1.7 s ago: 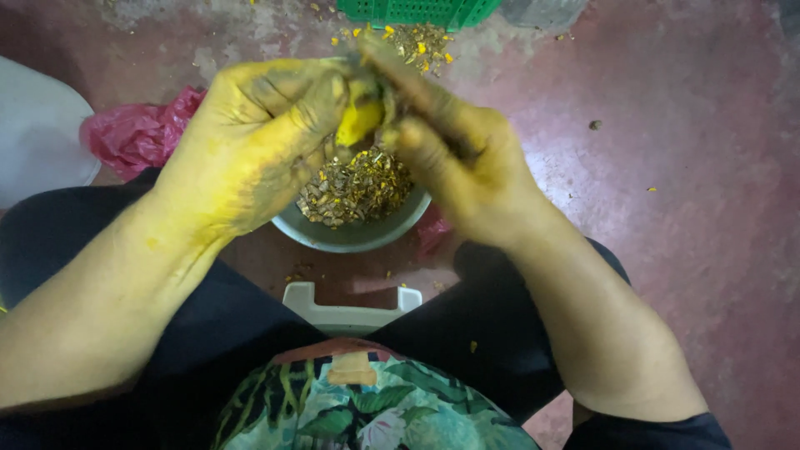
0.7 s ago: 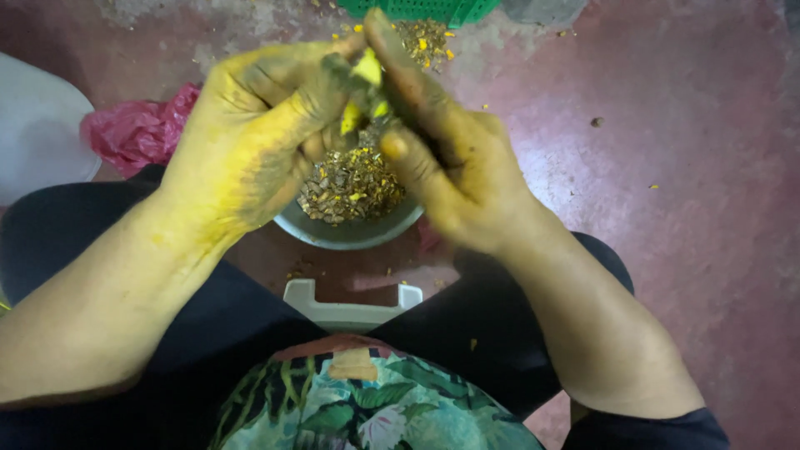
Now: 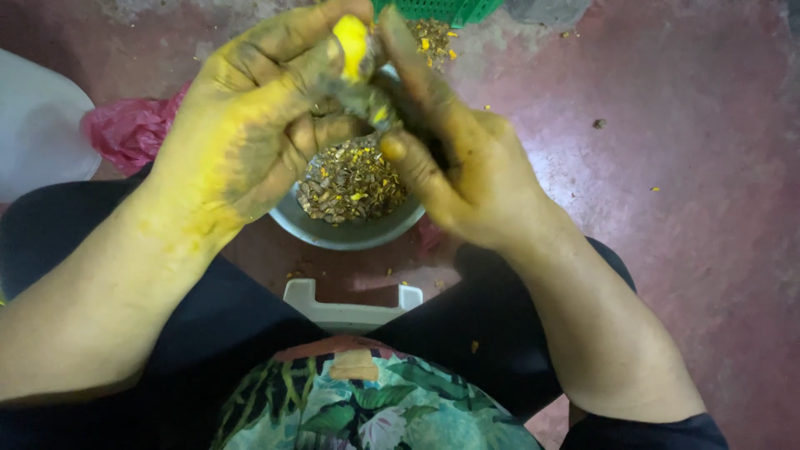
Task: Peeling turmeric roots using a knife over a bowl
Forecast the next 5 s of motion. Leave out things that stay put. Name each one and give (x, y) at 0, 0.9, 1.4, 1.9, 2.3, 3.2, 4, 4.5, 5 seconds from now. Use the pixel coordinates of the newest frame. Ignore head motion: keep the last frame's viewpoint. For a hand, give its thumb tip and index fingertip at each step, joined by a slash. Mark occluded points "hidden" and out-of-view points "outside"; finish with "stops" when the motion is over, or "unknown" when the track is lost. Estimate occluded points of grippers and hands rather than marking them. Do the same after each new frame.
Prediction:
small metal knife: (360, 101) (354, 80) (345, 106) (363, 81) (354, 79) (373, 108) (394, 80) (336, 112) (337, 88)
yellow turmeric root: (354, 50) (351, 61) (356, 55) (369, 71) (364, 66) (363, 63) (356, 51) (345, 55) (338, 57)
left hand: (333, 58)/(358, 14) (338, 81)/(357, 35) (336, 62)/(362, 10) (351, 91)/(360, 33) (346, 85)/(370, 22) (349, 84)/(351, 25) (337, 66)/(351, 18) (328, 62)/(347, 7) (330, 78)/(359, 20)
right hand: (385, 141)/(397, 31) (381, 128)/(380, 52) (373, 145)/(405, 37) (388, 128)/(398, 31) (385, 132)/(392, 39) (388, 139)/(393, 38) (410, 121)/(404, 26) (373, 156)/(385, 56) (377, 136)/(373, 63)

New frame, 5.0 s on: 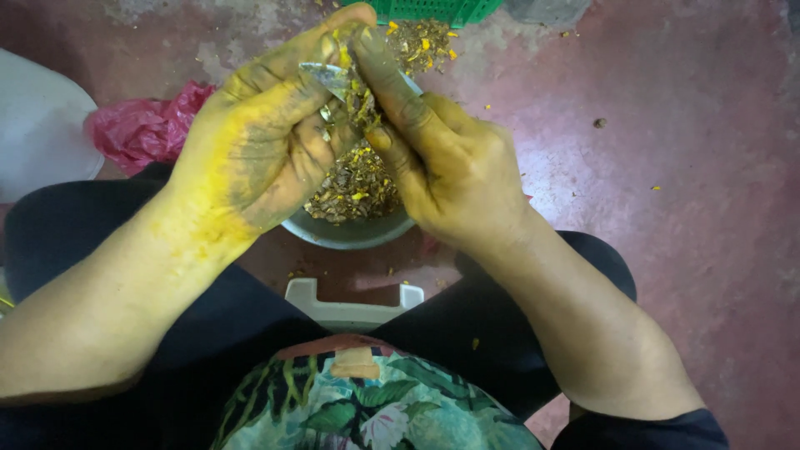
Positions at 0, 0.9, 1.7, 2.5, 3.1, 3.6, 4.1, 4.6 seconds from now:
small metal knife: (340, 85) (352, 87) (374, 87) (385, 85) (372, 84) (387, 85) (395, 80) hidden
yellow turmeric root: (341, 55) (366, 66) (374, 67) (375, 72) (380, 65) (376, 77) (373, 87) (355, 33)
left hand: (334, 76)/(362, 18) (347, 87)/(369, 23) (358, 102)/(355, 49) (360, 106)/(368, 42) (370, 98)/(374, 43) (380, 112)/(358, 67) (372, 95)/(364, 86) (331, 52)/(332, 11)
right hand: (380, 133)/(376, 61) (384, 137)/(395, 47) (398, 128)/(401, 34) (405, 127)/(404, 30) (397, 130)/(408, 23) (407, 131)/(402, 35) (422, 134)/(419, 62) (432, 118)/(423, 37)

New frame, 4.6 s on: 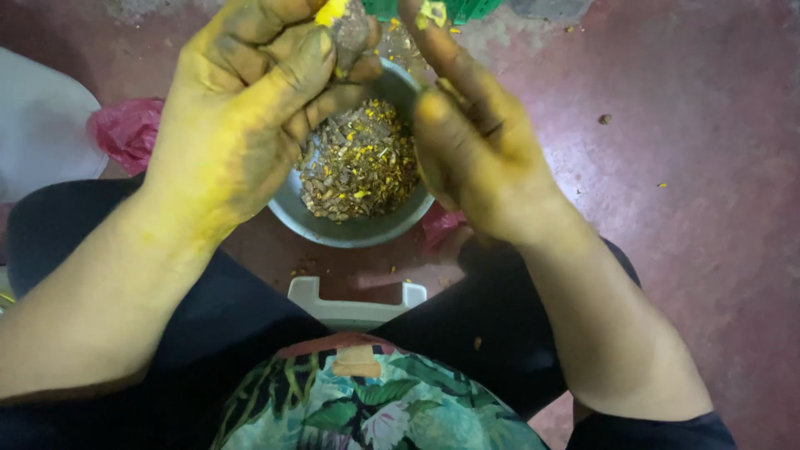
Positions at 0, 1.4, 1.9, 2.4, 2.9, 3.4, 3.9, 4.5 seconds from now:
small metal knife: hidden (366, 75) (351, 86) (372, 79) (380, 70) (361, 86) (382, 80) (360, 73)
yellow turmeric root: (346, 30) (352, 65) (355, 54) (364, 54) (364, 74) (356, 87) stops
left hand: (322, 49)/(323, 8) (343, 84)/(355, 11) (344, 92)/(355, 9) (347, 92)/(358, 31) (339, 84)/(348, 43) (331, 82)/(364, 69) (331, 65)/(365, 32) (334, 72)/(360, 50)
right hand: (425, 115)/(416, 33) (390, 124)/(381, 41) (386, 136)/(390, 23) (397, 129)/(394, 25) (405, 125)/(394, 27) (397, 139)/(385, 38) (404, 130)/(394, 95) (386, 129)/(389, 33)

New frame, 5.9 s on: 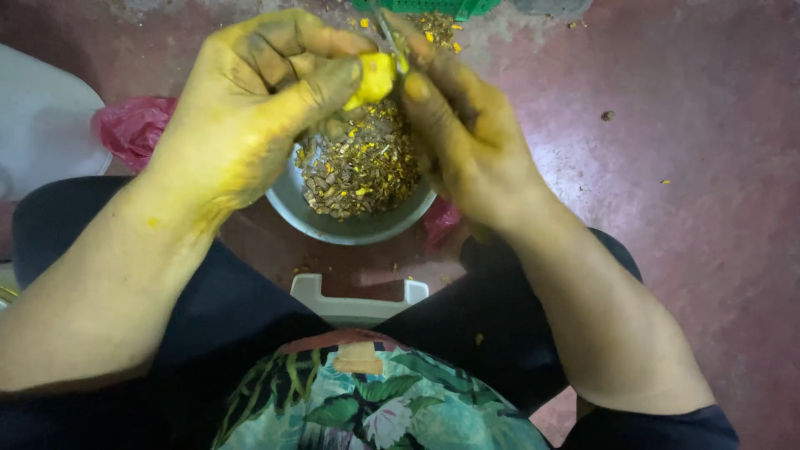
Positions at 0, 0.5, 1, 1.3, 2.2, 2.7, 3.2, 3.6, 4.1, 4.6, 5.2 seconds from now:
small metal knife: (389, 37) (401, 142) (414, 146) (426, 133) (421, 128) (419, 134) (417, 121) (410, 94) (422, 115) (412, 112) (426, 67)
yellow turmeric root: (370, 79) (264, 7) hidden hidden hidden hidden hidden hidden hidden hidden hidden
left hand: (358, 76)/(363, 56) (258, 69)/(269, 55) (315, 50)/(308, 33) (338, 146)/(349, 99) (357, 151)/(384, 104) (306, 146)/(312, 101) (325, 145)/(341, 125) (360, 106)/(384, 76) (339, 123)/(324, 108) (311, 174)/(309, 150) (364, 94)/(389, 70)
right hand: (410, 87)/(393, 21) (410, 179)/(404, 147) (433, 175)/(425, 127) (456, 169)/(435, 100) (466, 165)/(438, 101) (462, 163)/(432, 111) (451, 151)/(427, 103) (443, 113)/(437, 116) (428, 131)/(486, 159) (406, 126)/(432, 50) (445, 93)/(464, 102)

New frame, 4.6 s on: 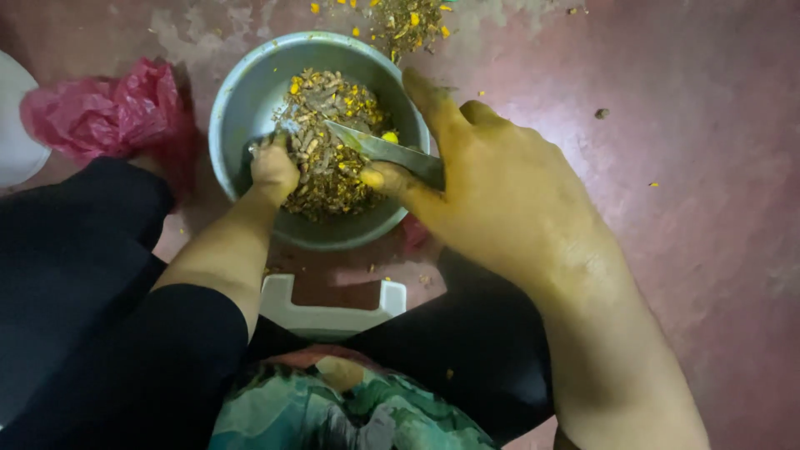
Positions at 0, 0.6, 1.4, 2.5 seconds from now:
small metal knife: (381, 149) (400, 92) (389, 125) (387, 143)
left hand: (285, 165)/(283, 138) (332, 108)/(362, 77) (301, 86)/(301, 97) (311, 141)/(309, 129)
right hand: (372, 171)/(408, 72) (422, 126)/(445, 131) (385, 175)/(433, 161) (393, 193)/(433, 171)

